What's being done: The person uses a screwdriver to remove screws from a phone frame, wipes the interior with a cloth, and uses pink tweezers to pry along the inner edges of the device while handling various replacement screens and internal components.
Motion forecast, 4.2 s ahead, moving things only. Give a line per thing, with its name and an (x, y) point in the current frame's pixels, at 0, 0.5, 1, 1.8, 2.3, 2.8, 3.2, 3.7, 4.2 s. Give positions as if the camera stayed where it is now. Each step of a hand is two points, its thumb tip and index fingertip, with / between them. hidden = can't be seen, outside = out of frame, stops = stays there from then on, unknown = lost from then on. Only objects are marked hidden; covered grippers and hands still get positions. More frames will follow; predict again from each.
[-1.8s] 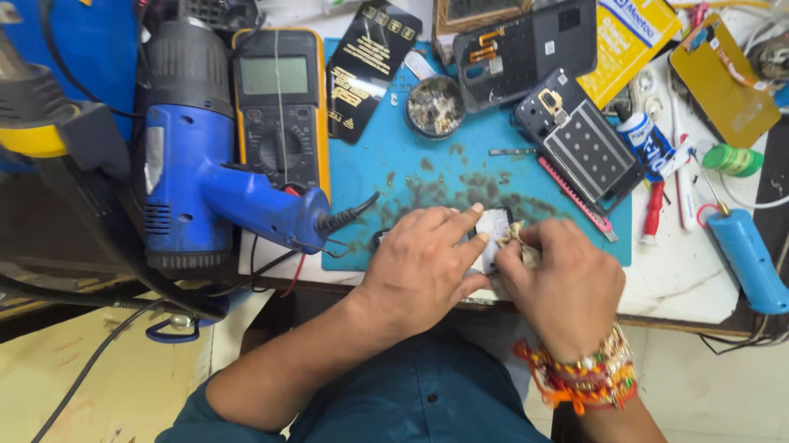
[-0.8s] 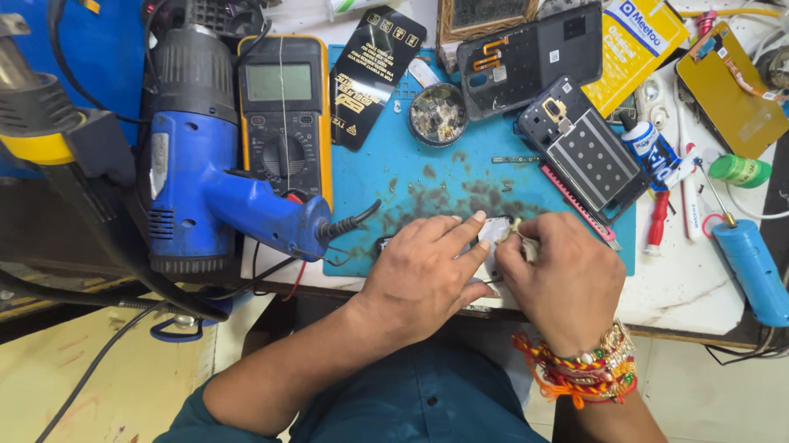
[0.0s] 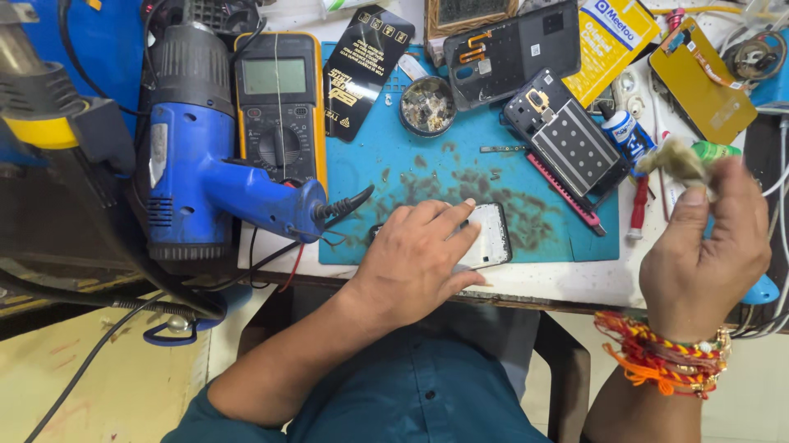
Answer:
black and silver phone frame: (446, 240) (442, 243) (456, 255) (427, 198) (445, 200) (434, 196) (435, 204) (432, 197) (429, 200)
crumpled beige cloth: (676, 162) (696, 153) stops
pink utility knife: (565, 192) (564, 188) (588, 227) (596, 199) (575, 191) (532, 269) (526, 281) (518, 287) (488, 314)
left hand: (477, 285)/(481, 221) (397, 297)/(374, 221) (426, 309)/(392, 209) (380, 154)/(438, 93) (409, 156)/(476, 117) (382, 162)/(457, 115) (382, 192)/(457, 126) stops
right hand: (687, 197)/(688, 198) (577, 216)/(596, 218) (596, 244)/(611, 250) (551, 226)/(545, 213) (523, 168)/(543, 149) (493, 240)/(500, 234) (488, 250)/(496, 246) (487, 258)/(495, 252) (464, 283)/(470, 277)

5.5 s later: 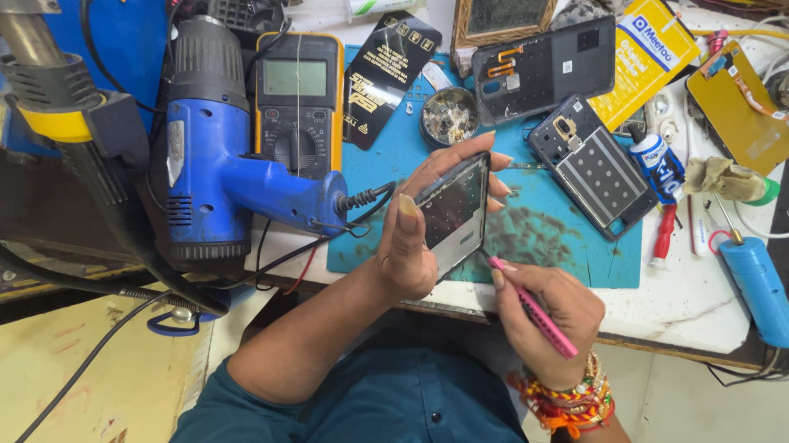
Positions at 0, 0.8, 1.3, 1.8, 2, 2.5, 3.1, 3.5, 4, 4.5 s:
left hand: (402, 216)/(484, 145) (399, 216)/(460, 125) (396, 217)/(451, 119) (400, 205)/(447, 119) (399, 193)/(445, 114) (399, 192)/(446, 115) (401, 202)/(447, 118) (402, 195)/(445, 118) (404, 185)/(448, 116) (404, 184)/(448, 116)
right hand: (495, 282)/(500, 274) (505, 271)/(515, 263) (501, 277)/(505, 270) (508, 275)/(514, 269) (512, 269)/(519, 265) (508, 271)/(514, 267) (510, 268)/(517, 262) (504, 271)/(512, 265) stops

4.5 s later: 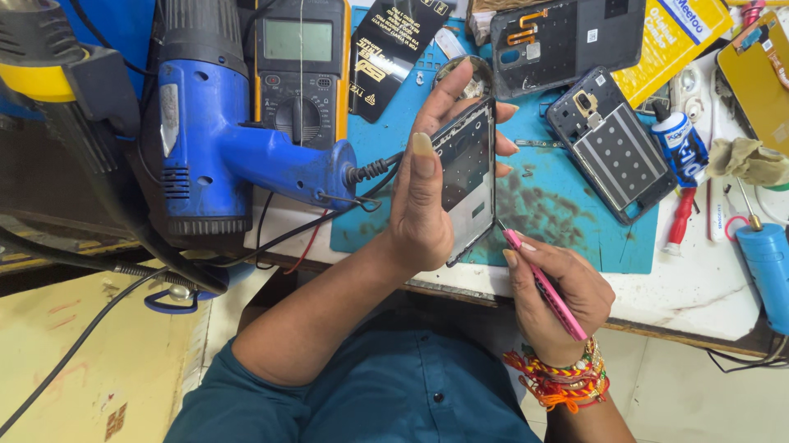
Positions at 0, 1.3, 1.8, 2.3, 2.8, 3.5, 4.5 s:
pink utility knife: (545, 284) (567, 266) (548, 288) (545, 289) (556, 284) stops
left hand: (416, 155)/(463, 82) (426, 188)/(469, 87) (421, 186)/(466, 89) (423, 187)/(469, 87) (425, 179)/(470, 84) (426, 175)/(467, 83) (426, 183)/(469, 87)
right hand: (512, 252)/(524, 245) (529, 241)/(529, 238) (508, 253)/(513, 240) (506, 250)/(513, 244) (511, 250)/(518, 238) (507, 249)/(511, 240) (510, 243)/(516, 235)

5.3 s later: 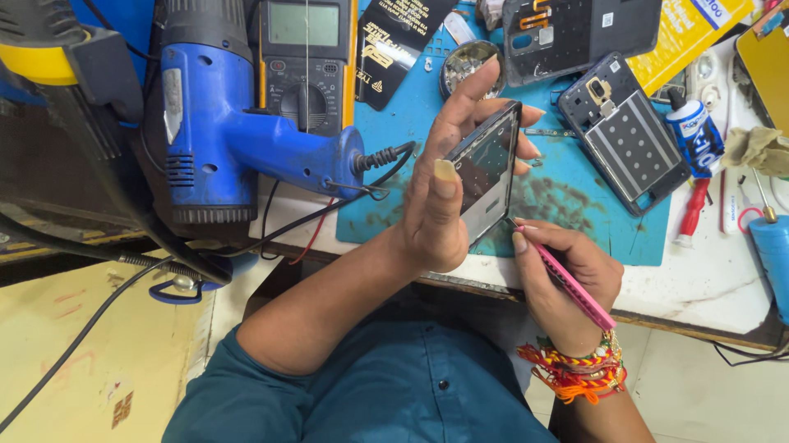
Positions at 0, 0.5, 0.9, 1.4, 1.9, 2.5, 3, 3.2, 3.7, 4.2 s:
pink utility knife: (565, 277) (561, 280) (560, 284) (546, 297) (530, 308) (519, 316) (553, 286) (530, 310) (562, 273) (559, 282)
left hand: (435, 182)/(482, 79) (434, 184)/(483, 80) (433, 185)/(482, 81) (436, 192)/(483, 84) (437, 199)/(485, 87) stops
right hand: (522, 236)/(528, 229) (517, 237)/(523, 230) (510, 243)/(516, 238) (497, 260)/(500, 253) (492, 264)/(496, 253) (490, 266)/(492, 260) (504, 250)/(506, 242) (490, 272)/(486, 262) (510, 244)/(512, 235) (511, 241)/(516, 234)

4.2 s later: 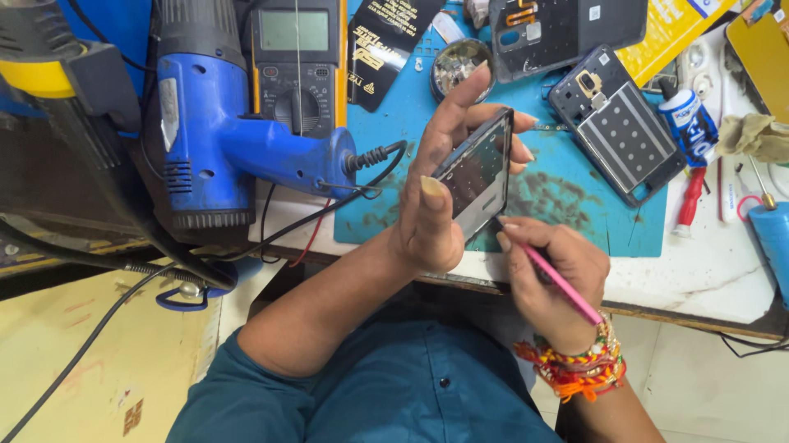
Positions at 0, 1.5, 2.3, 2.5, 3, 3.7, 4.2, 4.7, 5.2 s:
black and silver phone frame: (475, 178) (470, 179) (454, 210) (456, 210) (460, 212) (457, 209) (453, 201) stops
pink utility knife: (555, 276) (569, 292) (564, 261) (548, 273) (565, 265) (571, 258) (557, 236) stops
left hand: (426, 195)/(476, 80) (426, 229)/(463, 83) (429, 263)/(414, 206) (434, 264)/(419, 212) (434, 265)/(420, 219) (436, 260)/(414, 221) (441, 253)/(414, 220) stops
right hand: (506, 236)/(510, 229) (521, 254)/(524, 238) (522, 223)/(524, 210) (512, 232)/(514, 219) (518, 220)/(517, 207) (528, 213)/(533, 203) (515, 201)/(529, 184) (511, 198)/(524, 181) (511, 199)/(523, 191)

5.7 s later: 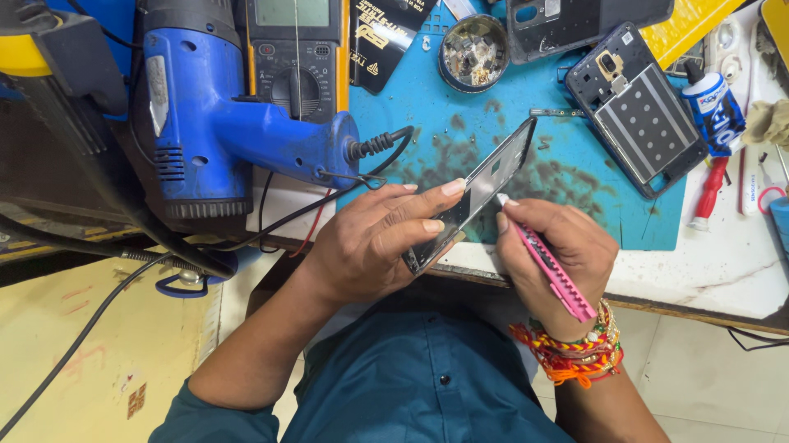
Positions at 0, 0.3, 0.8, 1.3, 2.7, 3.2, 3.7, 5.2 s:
pink utility knife: (549, 263) (570, 238) (562, 236) (531, 287) (542, 274) (481, 347) (504, 307) (499, 315)
left hand: (448, 250)/(428, 221) (449, 251)/(428, 223) (450, 250)/(427, 221) (436, 235)/(428, 225) (430, 234)/(427, 225) (441, 238)/(422, 222) (442, 236)/(422, 219) (447, 255)/(422, 207)
right hand: (506, 218)/(512, 205) (522, 197)/(530, 187) (524, 188)/(534, 181) (488, 239)/(491, 222) (491, 236)/(496, 221) (428, 303)/(429, 282) (449, 283)/(447, 263) (440, 282)/(438, 265)

